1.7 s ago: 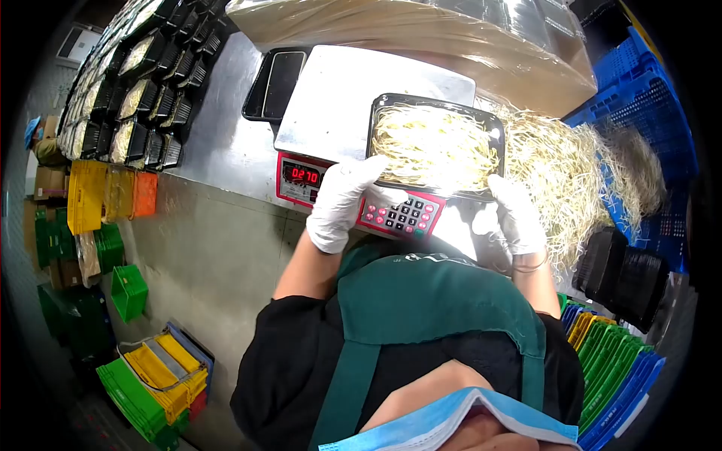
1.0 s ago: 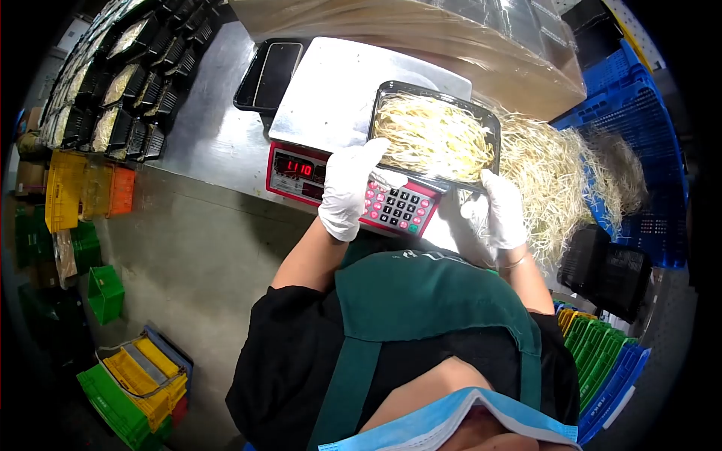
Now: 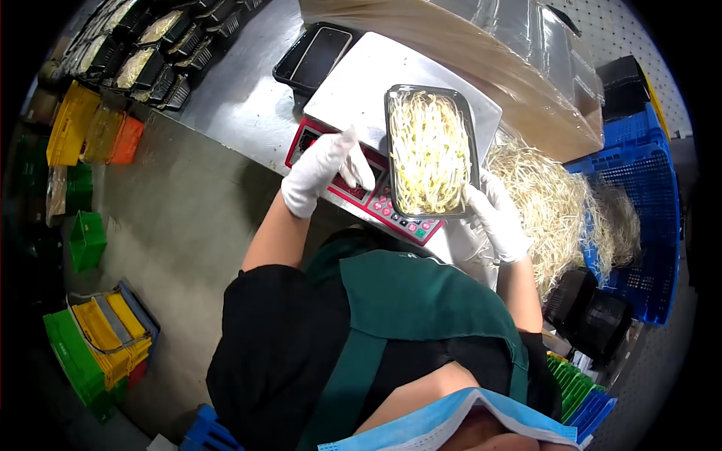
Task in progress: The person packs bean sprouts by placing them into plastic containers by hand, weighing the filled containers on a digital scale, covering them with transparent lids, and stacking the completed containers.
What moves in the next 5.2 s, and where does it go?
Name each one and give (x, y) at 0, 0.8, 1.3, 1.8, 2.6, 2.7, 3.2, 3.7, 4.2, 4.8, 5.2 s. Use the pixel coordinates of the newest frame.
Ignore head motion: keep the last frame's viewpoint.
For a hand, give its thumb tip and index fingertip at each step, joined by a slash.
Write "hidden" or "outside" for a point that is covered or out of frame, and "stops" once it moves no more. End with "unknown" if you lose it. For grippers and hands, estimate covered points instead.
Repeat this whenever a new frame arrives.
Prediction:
lidded black tray of bean sprouts: (430, 152) (121, 35) (141, 19) hidden hidden hidden hidden hidden hidden hidden hidden
black plastic tray: hidden hidden hidden hidden (442, 132) (459, 139) (476, 149) (537, 204) (457, 129) (524, 206) (470, 127)
small handful of bean sprouts: hidden hidden hidden hidden hidden hidden (519, 212) (521, 205) (472, 141) (523, 208) (482, 143)
left hand: (358, 137)/(363, 173) (126, 33)/(144, 28) (398, 88)/(391, 65) (519, 179)/(513, 137) (390, 126)/(404, 107) (409, 124)/(420, 109) (435, 133)/(443, 114) (538, 182)/(540, 171) (407, 110)/(413, 93) (515, 170)/(513, 164) (433, 106)/(429, 91)
right hand: (465, 185)/(459, 160) (498, 189)/(494, 174) (575, 297)/(580, 304) (587, 297)/(594, 293) (451, 215)/(463, 196) (462, 209)/(468, 196) (520, 214)/(541, 195) (541, 229)/(554, 186) (461, 174)/(476, 149) (556, 229)/(567, 203) (528, 259)/(553, 238)

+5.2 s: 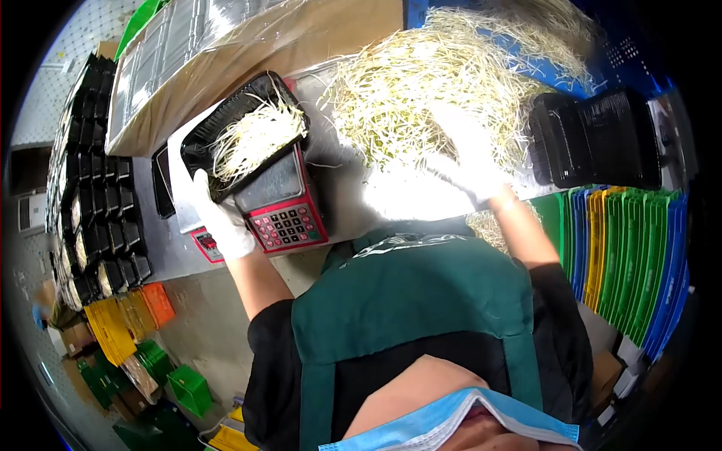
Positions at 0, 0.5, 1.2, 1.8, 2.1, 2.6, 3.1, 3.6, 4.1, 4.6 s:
heap of loose bean sprouts: (429, 104) (424, 106) (435, 102) (425, 105) (424, 105) (429, 110) (423, 110) (414, 109) stops
left hand: (195, 172)/(197, 155) (419, 143)/(406, 98) (414, 119)/(421, 87) (416, 144)/(424, 110) (411, 141)/(418, 105) (402, 176)/(382, 120) (414, 141)/(413, 106) (386, 162)/(333, 107) (389, 161)/(380, 140) (395, 187)/(356, 141)
right hand: (432, 160)/(438, 114) (448, 125)/(445, 83) (467, 133)/(460, 67) (482, 123)/(491, 91) (477, 130)/(494, 98) (501, 55)/(526, 52) (552, 136)/(565, 114) (451, 97)/(479, 58) (458, 164)/(447, 118) (466, 151)/(468, 87)

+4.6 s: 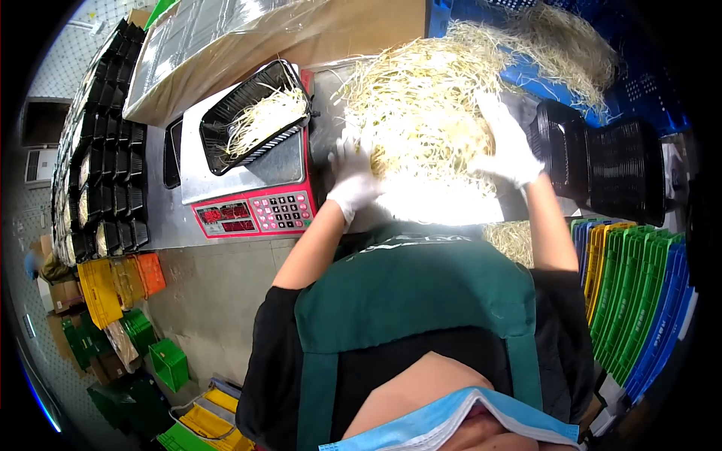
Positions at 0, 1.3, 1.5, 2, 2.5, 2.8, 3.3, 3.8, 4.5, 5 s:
heap of loose bean sprouts: (420, 118) (433, 111) (429, 113) (429, 116) (428, 113) (428, 114) (431, 115) (424, 113) (421, 117) (401, 99)
large handful of bean sprouts: hidden hidden hidden hidden hidden hidden hidden hidden (394, 150) (384, 114)
left hand: (395, 189)/(363, 139) (403, 111)/(408, 88) (417, 123)/(413, 96) (401, 192)/(428, 172) (412, 150)/(418, 134) (419, 138)/(409, 108) (402, 179)/(405, 141) (374, 176)/(383, 150) (389, 193)/(354, 138) (222, 141)/(197, 126)
right hand: (468, 162)/(478, 100) (475, 117)/(472, 80) (459, 138)/(462, 85) (443, 113)/(440, 75) (415, 143)/(420, 113) (426, 161)/(427, 119) (433, 178)/(430, 149) (500, 135)/(470, 107) (395, 172)/(414, 120) (407, 151)/(397, 70)

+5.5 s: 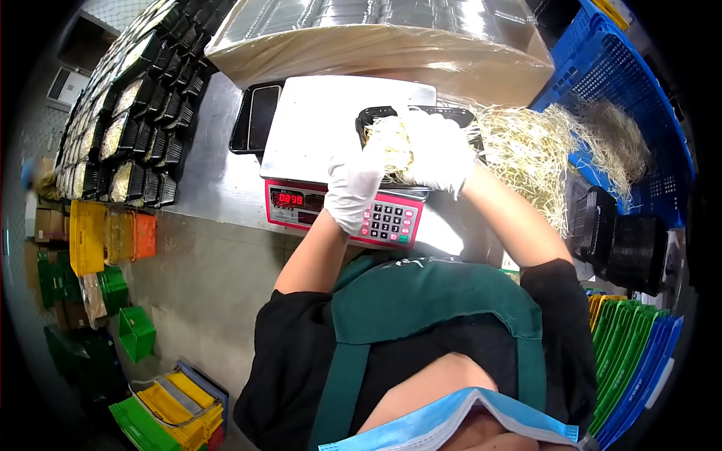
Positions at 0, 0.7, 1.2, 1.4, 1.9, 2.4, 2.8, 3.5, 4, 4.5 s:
black plastic tray: (417, 144) (414, 143) (412, 142) (410, 141) (412, 149) (415, 144) (390, 162) (405, 138) stops
large handful of bean sprouts: (400, 144) (427, 146) (410, 143) (415, 145) (425, 150) (413, 145) (394, 162) (419, 138) stops
left hand: (392, 157)/(396, 141) (427, 162)/(419, 105) (397, 176)/(386, 133) (438, 165)/(432, 106) (433, 184)/(427, 108) (414, 170)/(395, 115) (407, 200)/(396, 126) (418, 163)/(399, 112) (443, 170)/(419, 125) (439, 171)/(419, 114)
right hand: (396, 167)/(401, 119) (501, 140)/(493, 132) (453, 141)/(446, 106) (423, 153)/(422, 112) (535, 136)/(526, 121) (466, 154)/(464, 107) (393, 169)/(395, 138) (472, 230)/(486, 200) (508, 139)/(505, 110) (504, 136)/(511, 112)

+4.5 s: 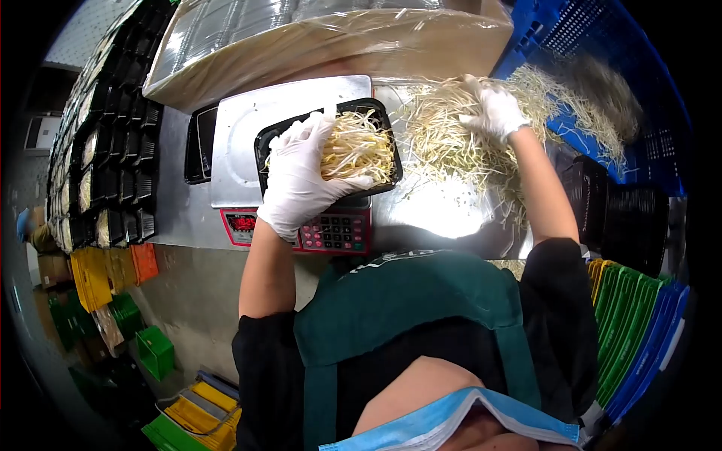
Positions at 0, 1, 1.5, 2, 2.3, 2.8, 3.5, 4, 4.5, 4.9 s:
black plastic tray: (328, 153) (313, 159) (328, 156) (324, 161) (319, 165) (330, 153) (314, 159) (261, 194) (327, 160) (321, 162)
transparent plastic lid: hidden hidden hidden hidden hidden hidden hidden (276, 158) (326, 156) (321, 160)
large handful of bean sprouts: (344, 149) (331, 154) (346, 154) (324, 163) (323, 164) (337, 149) (325, 157) (264, 196) (325, 160) (321, 162)
left hand: (368, 182)/(337, 122) (348, 175)/(318, 110) (348, 174)/(324, 109) (271, 190)/(253, 142) (299, 185)/(284, 140) (332, 193)/(338, 155) (329, 205)/(285, 128) (212, 192)/(229, 178) (260, 133)/(272, 125) (258, 135)/(258, 111)
right hand: (463, 114)/(468, 84) (353, 181)/(321, 115) (429, 135)/(403, 96) (452, 203)/(450, 152) (365, 145)/(361, 82) (359, 177)/(347, 96) (389, 31)/(376, 9) (325, 199)/(338, 67) (364, 105)/(360, 99) (351, 105)/(356, 112)

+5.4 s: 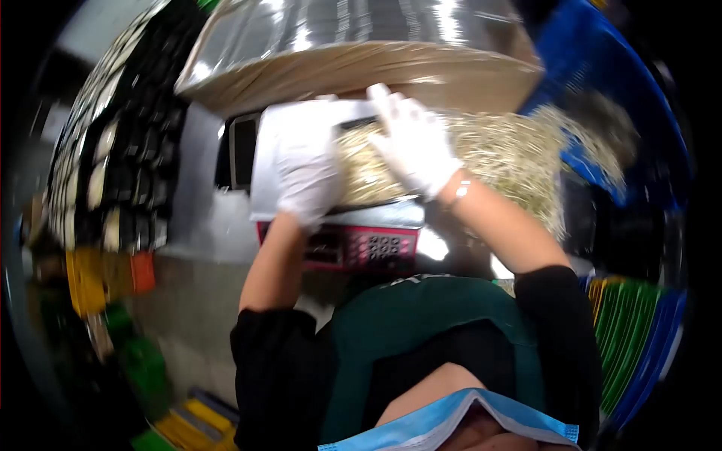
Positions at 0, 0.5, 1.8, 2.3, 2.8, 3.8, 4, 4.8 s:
black plastic tray: (367, 163) (370, 169) (248, 188) (72, 171) (71, 170) hidden hidden hidden
transparent plastic lid: (367, 161) (369, 167) (245, 188) (70, 170) (68, 167) hidden hidden hidden
black plastic tray: hidden hidden hidden hidden hidden (354, 188) (375, 198) (399, 146)
stack of empty black trays: (613, 229) (613, 229) (613, 229) (613, 229) (594, 230) (619, 236) stops
large handful of bean sprouts: (367, 163) (370, 169) (246, 191) (125, 173) (68, 167) hidden hidden hidden
small handful of bean sprouts: hidden hidden hidden hidden hidden hidden (463, 183) (408, 152)
left hand: (320, 142)/(327, 112) (286, 148)/(287, 123) (247, 220)/(258, 210) (77, 158)/(90, 150) (252, 176)/(253, 156) (313, 213)/(317, 183) (321, 221)/(330, 194) (336, 171)/(301, 154)
right hand: (372, 137)/(382, 88) (367, 123)/(394, 97) (482, 208)/(480, 179) (454, 209)/(455, 176) (599, 228)/(610, 223) (465, 224)/(469, 182) (479, 201)/(472, 172) (489, 223)/(489, 191)

